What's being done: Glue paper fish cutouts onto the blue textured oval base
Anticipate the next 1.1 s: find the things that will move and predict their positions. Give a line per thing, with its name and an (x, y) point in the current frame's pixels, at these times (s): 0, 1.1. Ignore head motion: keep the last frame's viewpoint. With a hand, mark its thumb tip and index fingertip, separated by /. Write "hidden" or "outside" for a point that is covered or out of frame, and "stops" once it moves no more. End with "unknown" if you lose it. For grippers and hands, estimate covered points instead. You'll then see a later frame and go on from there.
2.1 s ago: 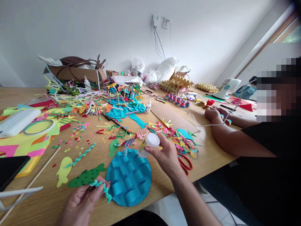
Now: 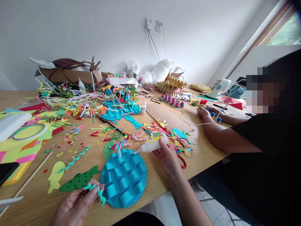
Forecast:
right hand: (159, 139)/(157, 136) (152, 144)/(154, 138)

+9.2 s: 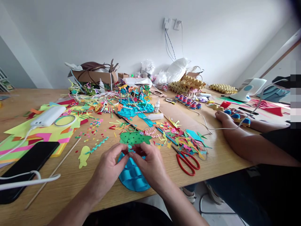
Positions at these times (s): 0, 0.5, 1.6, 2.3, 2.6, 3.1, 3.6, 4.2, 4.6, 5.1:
green dotted paper fish with spiral stem: (135, 139) (137, 136) (130, 149) (131, 147) (129, 148) (125, 150) (122, 147) (122, 148) (122, 148) (125, 145)
left hand: (128, 153)/(130, 153) (127, 156)/(129, 156) (112, 163)/(121, 162) (117, 165)/(126, 162) (116, 166)/(125, 161) (116, 164)/(125, 161) (113, 165)/(125, 160) stops
right hand: (129, 153)/(130, 153) (130, 153)/(129, 151) (127, 154)/(122, 156) (129, 153)/(127, 158) (128, 155)/(127, 159) (126, 157)/(125, 159) (127, 156)/(124, 157) stops

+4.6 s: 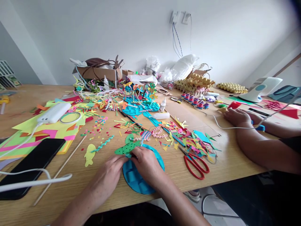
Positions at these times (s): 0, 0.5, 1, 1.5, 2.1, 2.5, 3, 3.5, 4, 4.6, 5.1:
pink and blue striped paper fish with spiral stem: (146, 135) (146, 135) (146, 135) (146, 135) (146, 135) (146, 135) (146, 135) (145, 134) (138, 137) stops
left hand: (119, 164)/(132, 160) (117, 165)/(130, 160) (120, 163)/(131, 162) (120, 164)/(135, 161) (121, 165)/(135, 162) (117, 164)/(129, 164) (115, 154)/(121, 157) (115, 148)/(119, 147) (141, 126)/(141, 128) (138, 133)/(138, 137) (136, 133)/(136, 137)
right hand: (132, 157)/(129, 157) (133, 157)/(130, 156) (133, 157)/(129, 154) (133, 157)/(128, 155) (133, 157)/(129, 156) (135, 157)/(132, 156) (150, 142)/(151, 139) (144, 142)/(145, 136) (142, 144)/(140, 141) (143, 141)/(143, 131) (147, 137)/(146, 140)

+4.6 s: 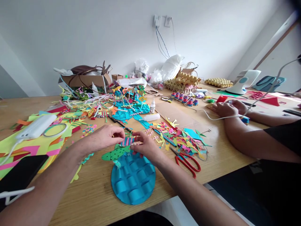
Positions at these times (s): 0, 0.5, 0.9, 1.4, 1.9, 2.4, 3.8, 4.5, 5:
pink and blue striped paper fish with spiral stem: (127, 142) (126, 142) (128, 142) (127, 143) (127, 142) (127, 144) (122, 144) stops
left hand: (124, 139)/(125, 143) (122, 140)/(122, 144) (122, 140)/(122, 144) (122, 142)/(124, 144) (122, 142)/(127, 141) (124, 142)/(127, 142) (129, 141)/(131, 146) (132, 144)/(135, 147) (134, 143)/(140, 145)
right hand: (130, 147)/(130, 136) (135, 142)/(134, 145) (138, 147)/(137, 149) (130, 154)/(128, 155) (130, 155)/(130, 156) (130, 154)/(131, 157) (129, 154)/(129, 155) stops

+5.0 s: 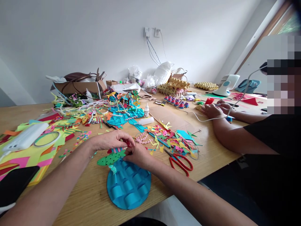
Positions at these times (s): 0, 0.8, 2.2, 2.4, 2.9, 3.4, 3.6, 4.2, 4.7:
pink and blue striped paper fish with spiral stem: (117, 150) (124, 146) stops
left hand: (128, 147)/(134, 149) (122, 149)/(121, 152) (121, 148)/(125, 150) (121, 148)/(125, 148) (122, 147)/(126, 147) (121, 146)/(127, 146) (121, 146)/(126, 146) (120, 146)/(127, 145) (119, 144)/(126, 141)
right hand: (124, 159)/(125, 160) (126, 159)/(126, 159) (129, 157)/(129, 154) (133, 156)/(131, 148) (136, 152)/(133, 144) (130, 147)/(129, 142) (131, 148)/(129, 145) (132, 147)/(129, 144) (130, 148)/(128, 138)

